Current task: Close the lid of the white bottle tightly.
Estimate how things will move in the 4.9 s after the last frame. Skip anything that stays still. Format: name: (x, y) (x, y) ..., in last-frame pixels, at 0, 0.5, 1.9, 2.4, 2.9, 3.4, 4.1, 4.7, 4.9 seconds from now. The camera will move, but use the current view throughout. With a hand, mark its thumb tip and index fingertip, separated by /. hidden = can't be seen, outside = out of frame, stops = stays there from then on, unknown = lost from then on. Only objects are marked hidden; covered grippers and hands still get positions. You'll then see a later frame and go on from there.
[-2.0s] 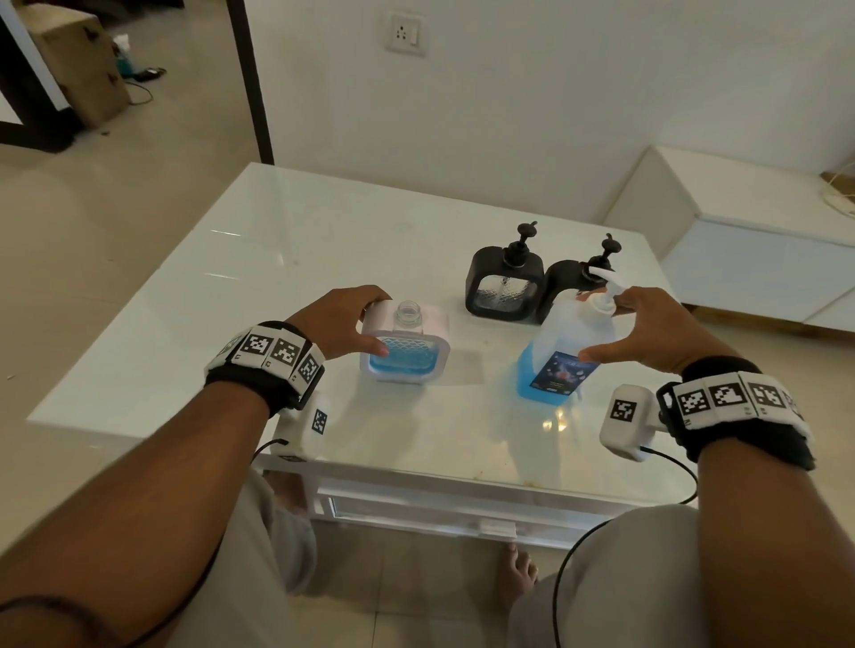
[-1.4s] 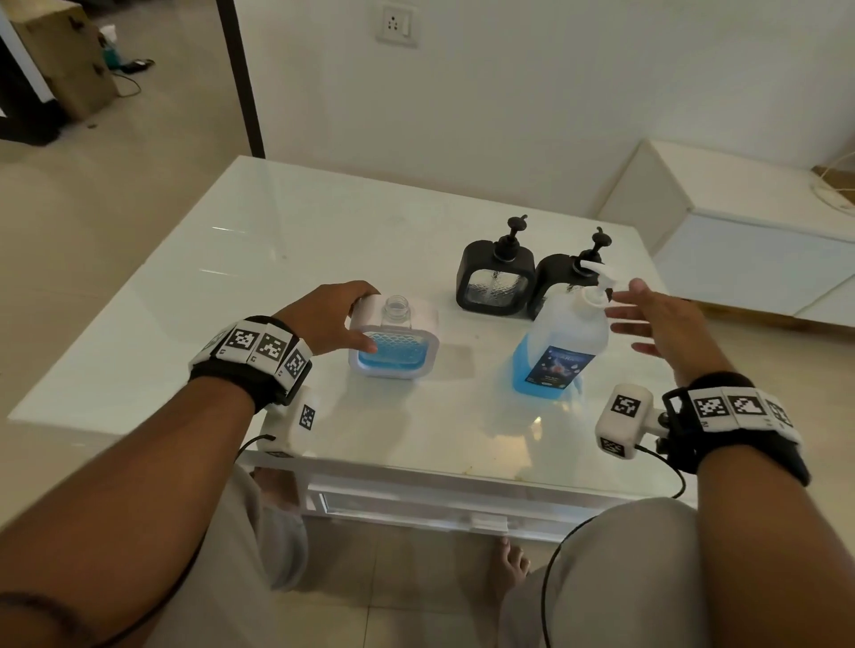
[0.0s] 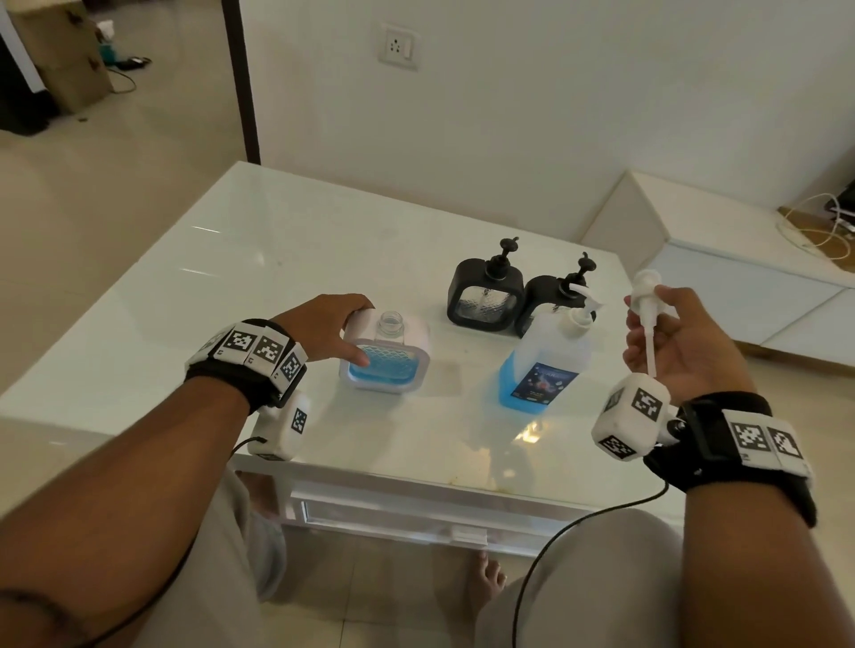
white pump lid: (647, 301) (598, 233) (394, 307) stops
right hand: (651, 289)/(621, 300) (612, 219)/(586, 238) (380, 325)/(397, 302) (379, 324)/(401, 304) (387, 331)/(397, 299) (379, 321)/(392, 297) (389, 337)/(393, 282) (383, 333)/(388, 290) (388, 330)/(392, 297)

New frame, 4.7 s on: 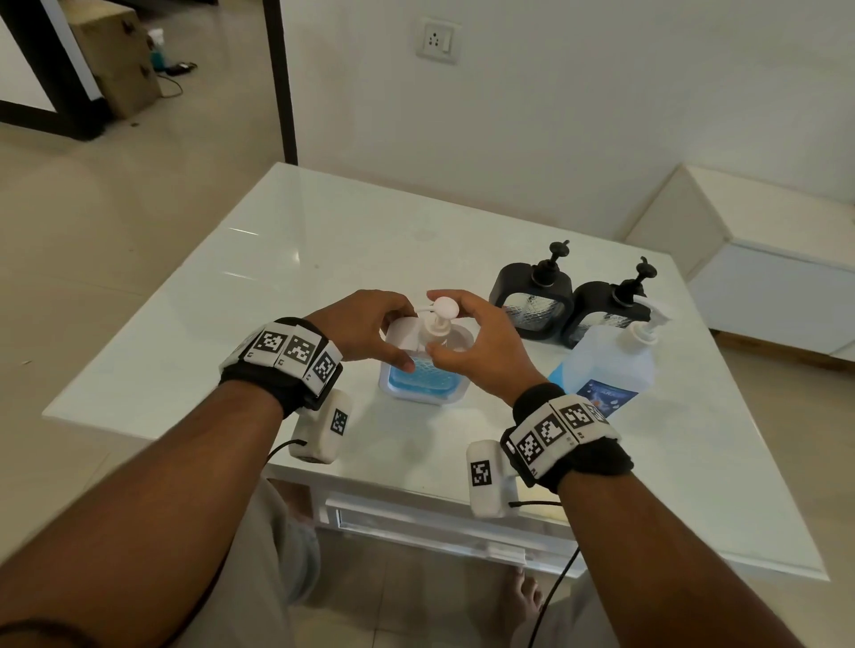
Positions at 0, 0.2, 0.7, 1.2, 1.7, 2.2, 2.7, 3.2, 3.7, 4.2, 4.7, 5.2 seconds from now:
white square soap bottle: (425, 366) (424, 366) (424, 366) (424, 368) (424, 368) (423, 366) (422, 367) (422, 367) (425, 369) (426, 371) (435, 341) (444, 301)
white pump lid: (441, 317) (440, 316) (441, 314) (440, 314) (439, 316) (440, 315) (438, 316) (441, 318) (441, 318) (443, 320) (449, 304) (458, 260)
left hand: (414, 365)/(412, 327) (414, 366)/(412, 327) (413, 367)/(414, 326) (414, 367)/(414, 326) (413, 368)/(413, 326) (413, 368)/(414, 325) (413, 368)/(414, 326) (414, 368)/(414, 327) (414, 370)/(414, 327) (415, 372)/(416, 328) (418, 350)/(421, 297) (420, 343)/(415, 280)
right hand: (424, 345)/(429, 298) (429, 341)/(433, 306) (419, 340)/(437, 297) (412, 336)/(443, 310) (413, 332)/(443, 312) (416, 335)/(431, 301) (414, 337)/(433, 305) (410, 330)/(445, 319) (414, 331)/(442, 325) (410, 346)/(443, 309) (443, 341)/(460, 302) (455, 294)/(468, 264)

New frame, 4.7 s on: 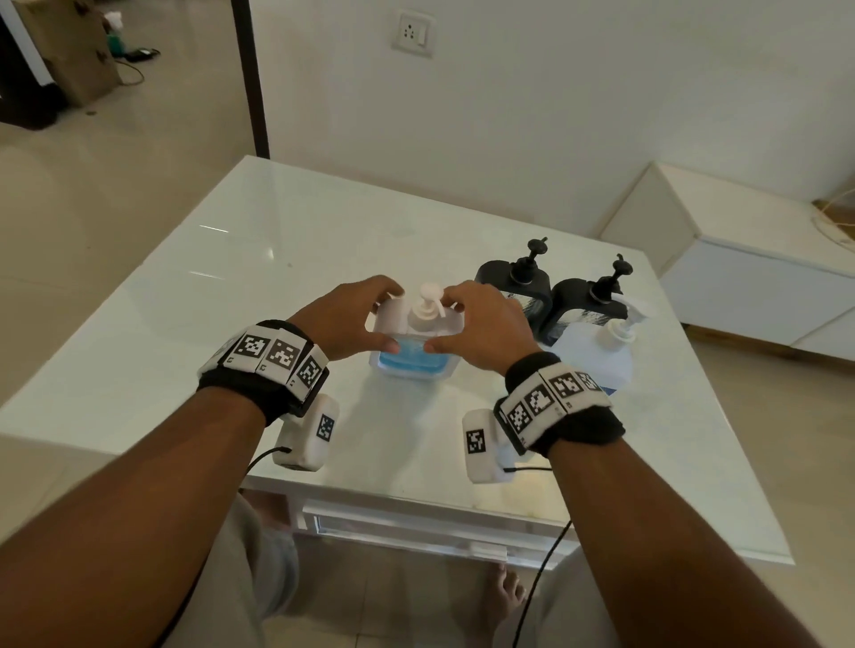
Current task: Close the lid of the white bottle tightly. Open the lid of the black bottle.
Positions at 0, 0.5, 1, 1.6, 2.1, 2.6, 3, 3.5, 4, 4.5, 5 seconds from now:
white square soap bottle: (414, 342) (421, 299) (429, 286) (428, 286) (422, 281) (422, 281) (422, 281) (422, 281) (422, 281) (422, 281) (428, 282)
white pump lid: (427, 303) (436, 258) (446, 245) stops
black square soap bottle: (518, 290) (518, 290) (518, 290) (518, 290) (493, 294) (489, 295) (488, 294) (481, 317) (469, 336) (414, 342) (380, 336)
black pump lid: (529, 259) (529, 259) (529, 259) (529, 259) (529, 255) (530, 254) (533, 254) (529, 272) (517, 293) (438, 307) (394, 302)
left hand: (397, 350)/(399, 296) (398, 344)/(392, 278) (402, 346)/(398, 287) (403, 347)/(400, 290) (410, 346)/(405, 294) (406, 345)/(404, 299) (405, 344)/(402, 302) (406, 353)/(406, 312) (409, 367)/(413, 318) (404, 354)/(412, 308) (358, 346)/(377, 301)
right hand: (423, 342)/(439, 301) (433, 292)/(446, 262) (442, 280)/(456, 251) (438, 280)/(455, 247) (530, 273)/(546, 247) (471, 269)/(538, 274) (479, 280)/(541, 276) (474, 295)/(539, 295) (464, 312)/(520, 317) (456, 332)/(468, 314) (444, 301)/(459, 259)

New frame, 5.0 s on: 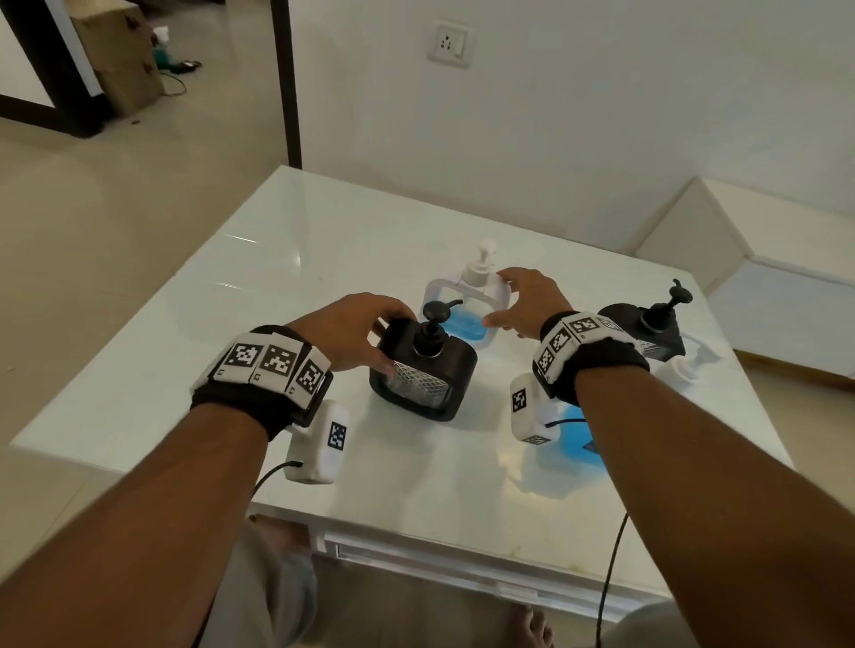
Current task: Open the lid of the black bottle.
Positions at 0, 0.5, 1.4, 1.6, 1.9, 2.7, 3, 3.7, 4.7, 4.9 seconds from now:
black square soap bottle: (423, 373) (423, 374) (433, 382) (439, 389) (445, 391) (447, 393) (444, 394) (449, 395) (434, 386) (432, 386)
black pump lid: (433, 327) (434, 328) (450, 341) (465, 351) (471, 352) (474, 351) (473, 356) (482, 341) (548, 367) (545, 383)
left hand: (390, 371)/(411, 323) (391, 373)/(410, 325) (409, 391)/(422, 340) (421, 403)/(434, 348) (427, 405)/(440, 347) (427, 402)/(441, 348) (426, 406)/(438, 351) (423, 405)/(438, 352) (402, 395)/(420, 344) (402, 395)/(420, 344)
right hand: (481, 323)/(497, 278) (489, 314)/(500, 272) (459, 372)/(458, 341) (438, 370)/(475, 335) (446, 361)/(474, 339) (450, 364)/(487, 315) (446, 369)/(478, 338) (460, 363)/(476, 331) (539, 374)/(552, 359) (546, 384)/(549, 375)

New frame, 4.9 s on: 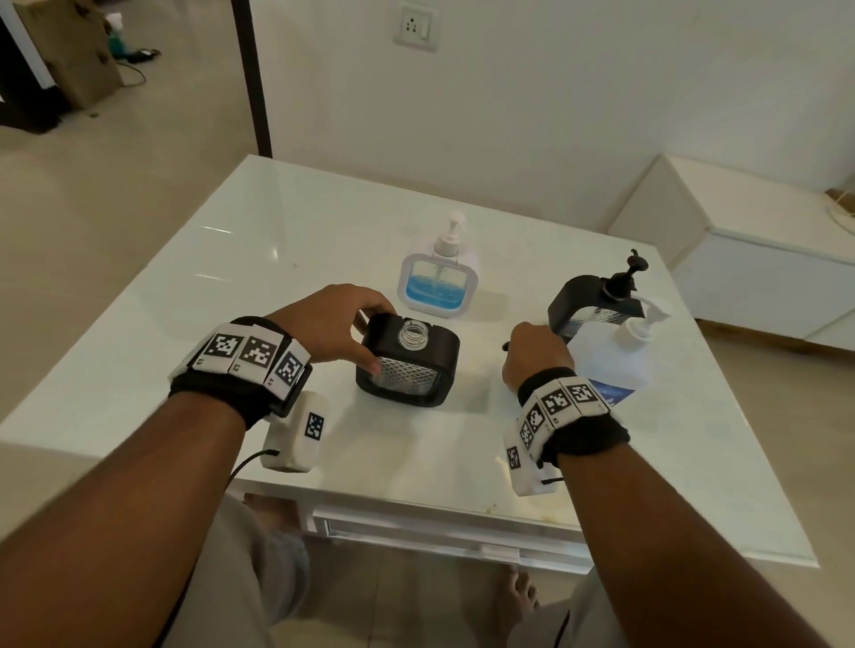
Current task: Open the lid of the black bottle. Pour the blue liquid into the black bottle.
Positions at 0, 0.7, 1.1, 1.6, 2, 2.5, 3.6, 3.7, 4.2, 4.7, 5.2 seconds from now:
clear labelled refill pump bottle: (612, 359) (612, 359) (612, 359) (601, 377) (597, 370) (530, 345) (515, 364) (507, 365) (506, 365) stops
black square soap bottle: (407, 361) (409, 360) (408, 361) (408, 361) (408, 361) (386, 354) (407, 359) (409, 360) (413, 363) (410, 335) (437, 309)
black pump lid: (508, 347) (503, 359) (558, 401) stops
left hand: (379, 370)/(394, 321) (377, 381)/(390, 323) (378, 376)/(389, 326) (379, 376)/(388, 330) (377, 377)/(386, 329) (354, 372)/(363, 326) (374, 374)/(382, 327) (374, 377)/(382, 328) (385, 378)/(385, 332) (407, 327)/(399, 292) (439, 292)/(429, 238)
right hand: (516, 354)/(519, 346) (512, 350)/(520, 339) (596, 370)/(613, 386) (592, 385)/(625, 326) (586, 376)/(614, 317) (531, 351)/(556, 291) (520, 370)/(537, 314) (513, 369)/(531, 316) (516, 372)/(532, 315) (507, 362)/(533, 305) (472, 327)/(482, 287)

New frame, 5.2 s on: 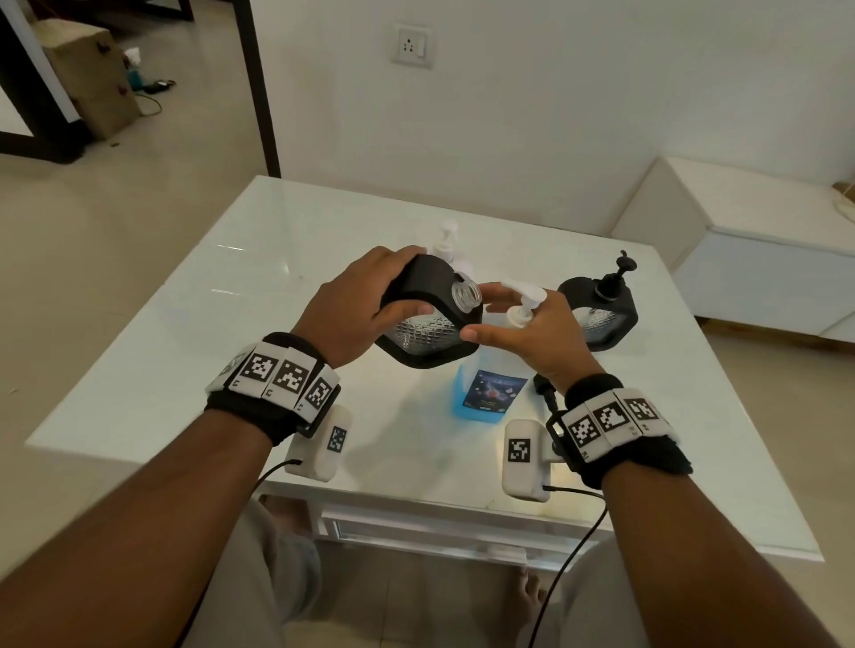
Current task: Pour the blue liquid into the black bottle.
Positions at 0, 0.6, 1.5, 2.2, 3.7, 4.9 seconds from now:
black square soap bottle: (429, 314) (425, 306) (440, 293) (444, 295) stops
left hand: (428, 297)/(420, 248) (412, 338)/(399, 279) (426, 306)/(417, 250) (432, 310)/(420, 252) stops
right hand: (463, 329)/(472, 292) (464, 321)/(475, 284) (521, 229)/(499, 266) (527, 230)/(517, 271) (519, 231)/(495, 265) (514, 237)/(491, 268)

